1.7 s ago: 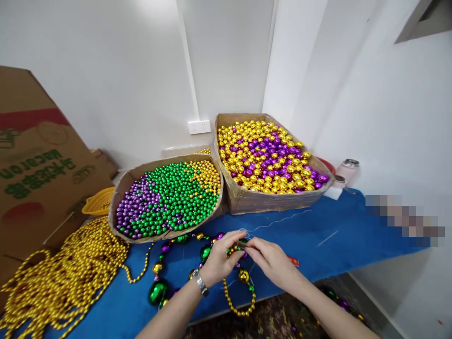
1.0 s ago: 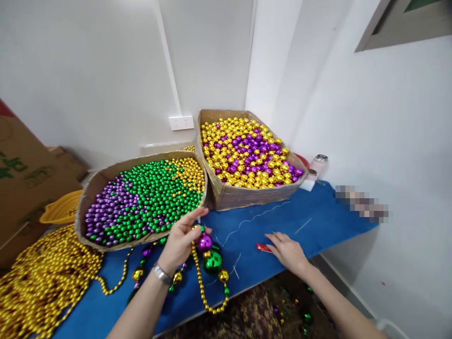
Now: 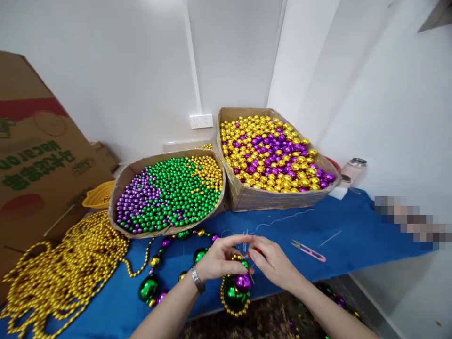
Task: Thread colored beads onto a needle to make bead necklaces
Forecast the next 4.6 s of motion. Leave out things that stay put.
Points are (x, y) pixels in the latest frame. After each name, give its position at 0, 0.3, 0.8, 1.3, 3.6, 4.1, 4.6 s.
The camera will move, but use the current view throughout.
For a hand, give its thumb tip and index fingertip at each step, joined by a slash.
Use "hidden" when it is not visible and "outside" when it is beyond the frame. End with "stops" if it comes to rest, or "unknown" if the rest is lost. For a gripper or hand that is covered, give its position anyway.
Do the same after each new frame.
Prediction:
green, purple and gold bead necklace: (212, 273) (212, 273) (212, 269) (212, 260) hidden hidden hidden
red lighter: (256, 251) (255, 252) (271, 241) (284, 258) stops
short white thread scrap: hidden hidden hidden (236, 284) (236, 284) (233, 274) hidden
left hand: (247, 272)/(251, 238) (248, 272)/(251, 237) (250, 255)/(250, 227) (247, 204)/(242, 184) unknown
right hand: (249, 248)/(252, 258) (249, 251)/(250, 257) (269, 245)/(265, 241) (244, 264)/(237, 253) unknown

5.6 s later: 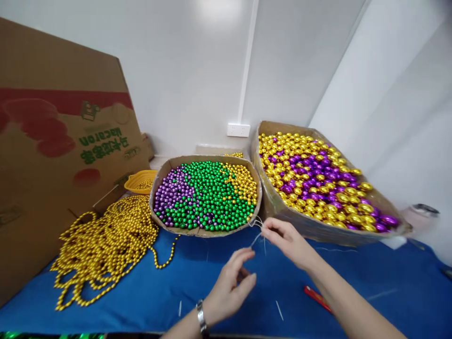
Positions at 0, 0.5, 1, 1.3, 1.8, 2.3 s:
long white thread: (260, 235) (301, 283) (257, 273) (251, 263) (249, 254) (249, 254)
left hand: (257, 280)/(259, 260) (273, 301)/(274, 309) (233, 264)/(233, 265) (226, 259)/(228, 256) (199, 249)/(208, 241) (204, 246)/(207, 247)
right hand: (260, 227)/(262, 236) (369, 312)/(367, 327) outside (304, 333)/(300, 333) (296, 326)/(291, 324) (302, 321)/(288, 316)

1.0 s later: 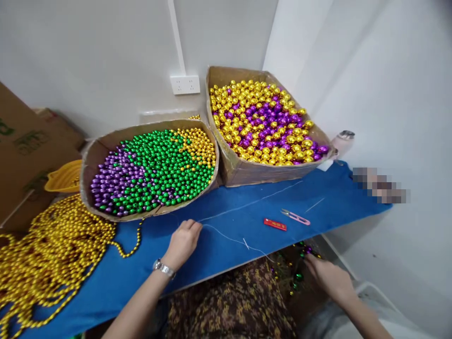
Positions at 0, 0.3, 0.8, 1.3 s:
long white thread: (226, 226) (219, 221) (215, 215) (215, 215)
left hand: (201, 228)/(203, 229) (194, 227)/(197, 223) (167, 227)/(177, 217) (172, 222)/(176, 222)
right hand: (306, 260)/(304, 263) (263, 254)/(261, 254) (258, 251)/(255, 251) (261, 247)/(252, 248)

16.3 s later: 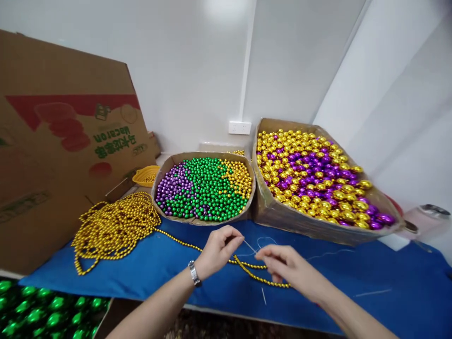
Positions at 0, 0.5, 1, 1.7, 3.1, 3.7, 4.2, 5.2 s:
long white thread: (260, 245) (270, 244) (273, 243) (275, 245) (294, 251) (286, 257) (273, 253) (272, 254)
long gold bead strand: (230, 261) (209, 249) (211, 251) (213, 252) (247, 266) (248, 259) (211, 210) (215, 289)
left hand: (243, 238)/(242, 241) (247, 249)/(247, 253) (247, 259)/(245, 265) (245, 254)/(248, 261) (297, 282)/(291, 264) (243, 272)/(247, 263) (159, 212)/(161, 200) (176, 282)/(180, 282)
right hand: (263, 255)/(257, 257) (249, 257)/(239, 243) (251, 249)/(247, 251) (249, 255)/(246, 254) (351, 211)/(346, 211) (304, 236)/(306, 240) (275, 219)/(288, 229) (267, 291)/(280, 305)

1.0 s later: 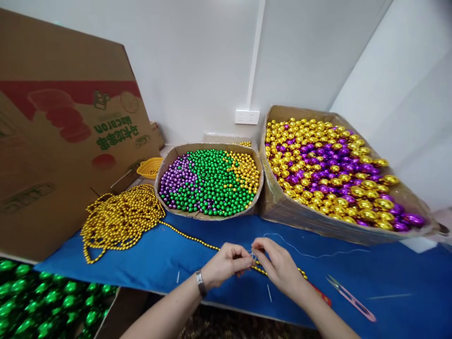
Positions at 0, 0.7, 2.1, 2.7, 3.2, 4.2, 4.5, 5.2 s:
long white thread: (282, 242) (285, 245) (321, 268) (301, 262) (286, 258) (280, 251) stops
long gold bead strand: (215, 248) (217, 249) (255, 269) (256, 261) (216, 208) (219, 283) stops
left hand: (254, 258)/(251, 263) (251, 252)/(254, 259) (308, 283)/(301, 264) (250, 274)/(254, 263) (157, 209)/(161, 196) (180, 275)/(184, 274) (177, 275)/(180, 274) (177, 275)/(182, 276)
right hand: (258, 248)/(254, 250) (256, 254)/(253, 252) (404, 220)/(395, 219) (322, 239)/(323, 243) (288, 219)/(302, 230) (273, 288)/(286, 303) (274, 292)/(283, 300) (274, 291)/(282, 298)

